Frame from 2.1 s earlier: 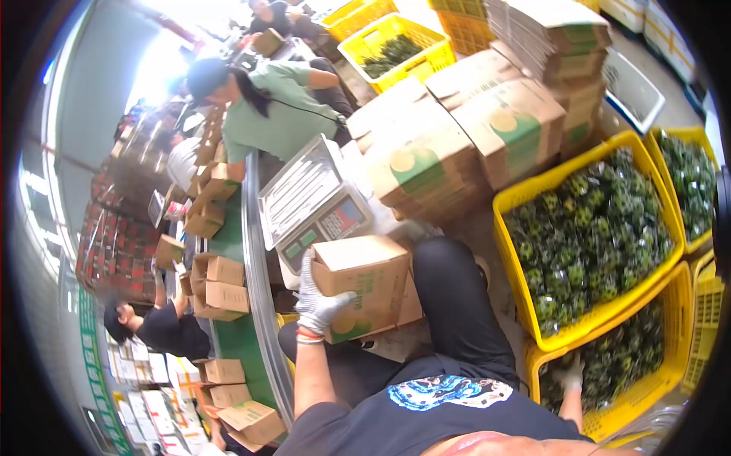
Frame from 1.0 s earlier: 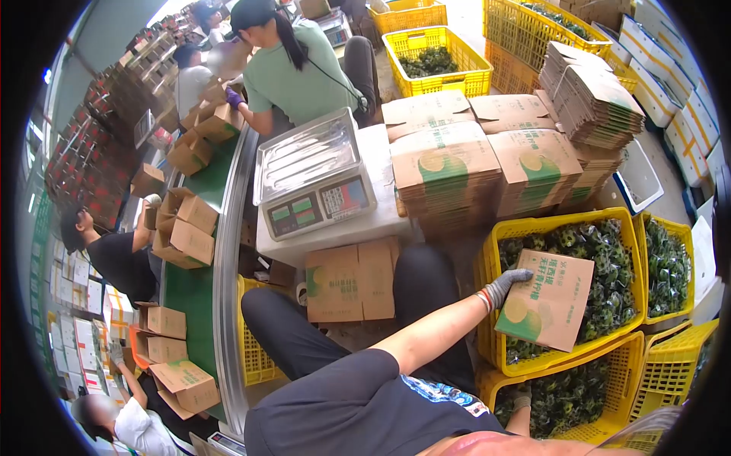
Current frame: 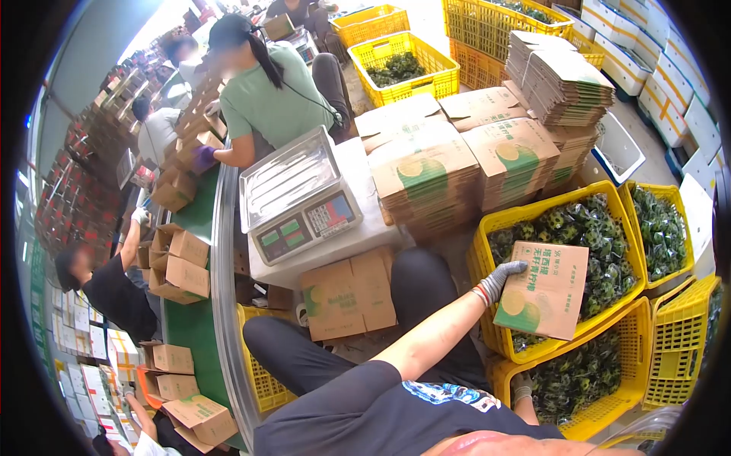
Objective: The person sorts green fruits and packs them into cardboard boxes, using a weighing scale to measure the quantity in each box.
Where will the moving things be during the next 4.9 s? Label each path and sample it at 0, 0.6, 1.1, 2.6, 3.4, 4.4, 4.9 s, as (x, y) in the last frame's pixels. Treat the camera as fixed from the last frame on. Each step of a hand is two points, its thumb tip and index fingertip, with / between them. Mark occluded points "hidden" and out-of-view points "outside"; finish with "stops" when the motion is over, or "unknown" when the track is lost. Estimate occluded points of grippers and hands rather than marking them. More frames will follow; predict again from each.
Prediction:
open cardboard box with green print: (543, 290) (542, 286) (542, 285) (517, 254) (540, 306) (542, 263) (543, 283)
handful of plastic-wrapped green fruits: hidden hidden hidden (547, 364) (596, 321) hidden hidden
left hand: (524, 264)/(535, 265) (524, 261)/(534, 264) (524, 261)/(533, 263) (497, 252)/(519, 256) (519, 266)/(532, 265) (503, 252)/(517, 251) (508, 255)/(533, 253)
right hand: (514, 374)/(517, 370) (510, 392)/(518, 384) (505, 397)/(514, 385) (532, 372)/(555, 367) (607, 342)/(625, 324) (554, 366)/(564, 358) (621, 319)/(631, 295)

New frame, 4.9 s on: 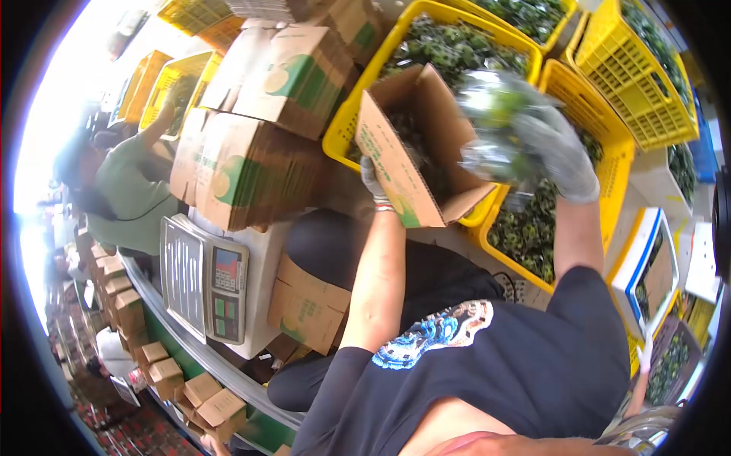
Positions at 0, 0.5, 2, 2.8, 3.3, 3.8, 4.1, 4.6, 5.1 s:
open cardboard box with green print: (420, 146) (346, 145) (153, 283) (170, 288) stops
handful of plastic-wrapped green fruits: (498, 125) (352, 168) hidden hidden hidden hidden hidden hidden hidden
plastic-wrapped green fruit: hidden hidden hidden hidden hidden hidden hidden (159, 354) (175, 356)
plastic-wrapped green fruit: hidden hidden hidden hidden hidden hidden hidden (436, 190) (369, 188)
left hand: (358, 160)/(384, 131) (323, 177)/(347, 141) (156, 334)/(142, 323) (185, 362)/(181, 358) (179, 346)/(174, 341) (162, 306)/(151, 298) (158, 300)/(153, 297) (158, 365)/(146, 351) (169, 371)/(163, 358)
right hand: (528, 121)/(518, 83) (442, 128)/(443, 102) (193, 257)/(160, 228) (399, 166)/(397, 146) (401, 157)/(400, 148) (422, 139)/(416, 131) (446, 140)/(443, 123) (449, 203)/(429, 184) (349, 180)/(342, 147)

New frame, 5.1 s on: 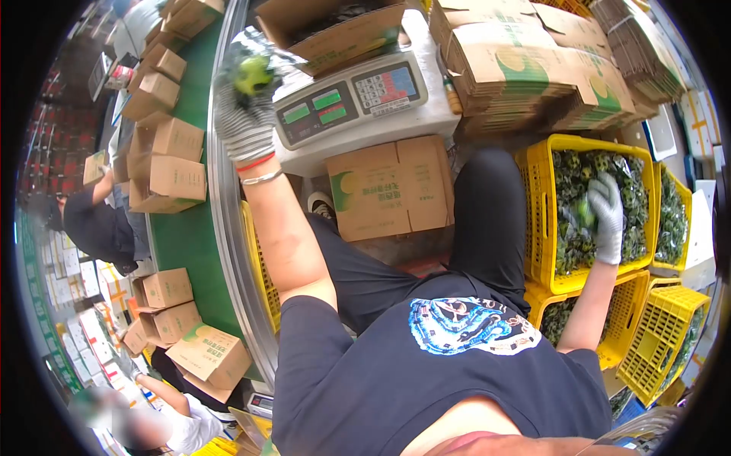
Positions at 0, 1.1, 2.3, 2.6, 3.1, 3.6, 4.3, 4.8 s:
open cardboard box with green print: (333, 28) (333, 28) (326, 15) (327, 11) (260, 23) (173, 184) (269, 46) (299, 38)
plastic-wrapped green fruit: (585, 212) (600, 198) hidden hidden hidden hidden hidden hidden
left hand: (220, 78)/(233, 59) (234, 82)/(229, 69) (294, 30)/(286, 18) (286, 18)/(292, 21) (174, 83)/(188, 67) (132, 263)/(143, 231) (199, 92)/(212, 80) (211, 89)/(206, 78)
right hand: (593, 198)/(597, 175) (591, 200)/(608, 187) (379, 13)/outside (375, 21)/outside (330, 19)/outside (202, 201)/(199, 141) (325, 61)/(314, 22) (378, 75)/(378, 42)

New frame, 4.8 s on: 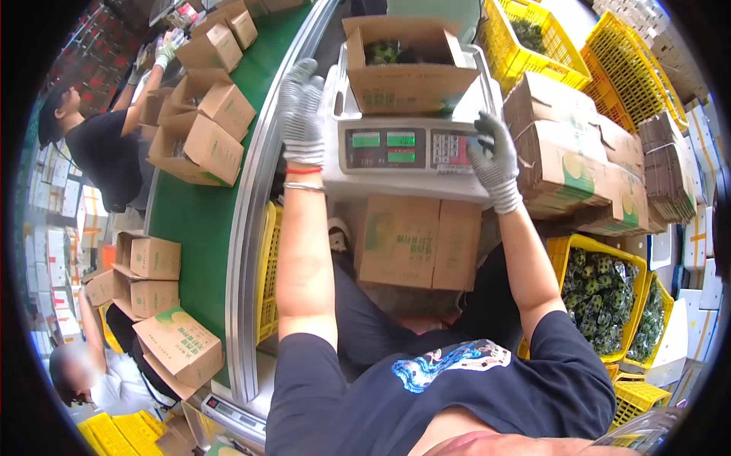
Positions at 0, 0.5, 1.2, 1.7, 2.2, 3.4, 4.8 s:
plastic-wrapped green fruit: hidden hidden hidden (354, 7) (338, 112) (385, 133) (390, 149)
plastic-wrapped green fruit: hidden hidden hidden (564, 329) (580, 272) hidden hidden
left hand: (316, 79)/(312, 65) (333, 86)/(334, 75) (352, 41)/(352, 27) (332, 5)/outside (331, 82)/(332, 67) (392, 106)/(376, 69) (375, 111)/(370, 65)
right hand: (470, 143)/(483, 113) (461, 149)/(460, 137) (583, 329)/(586, 323) (565, 336)/(568, 323) (589, 279)/(585, 254) (583, 309)/(588, 302) (417, 39)/(416, 10)

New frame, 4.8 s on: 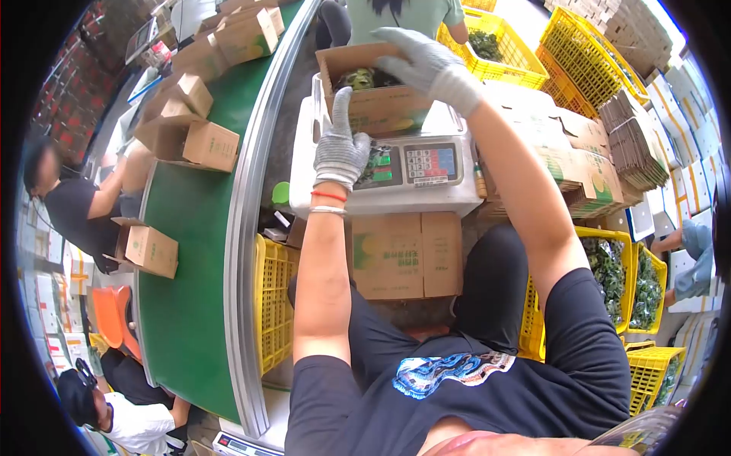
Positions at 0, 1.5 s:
left hand: (353, 133)/(346, 92) (332, 92)/(342, 85)
right hand: (386, 64)/(383, 38) (427, 111)/(425, 77)

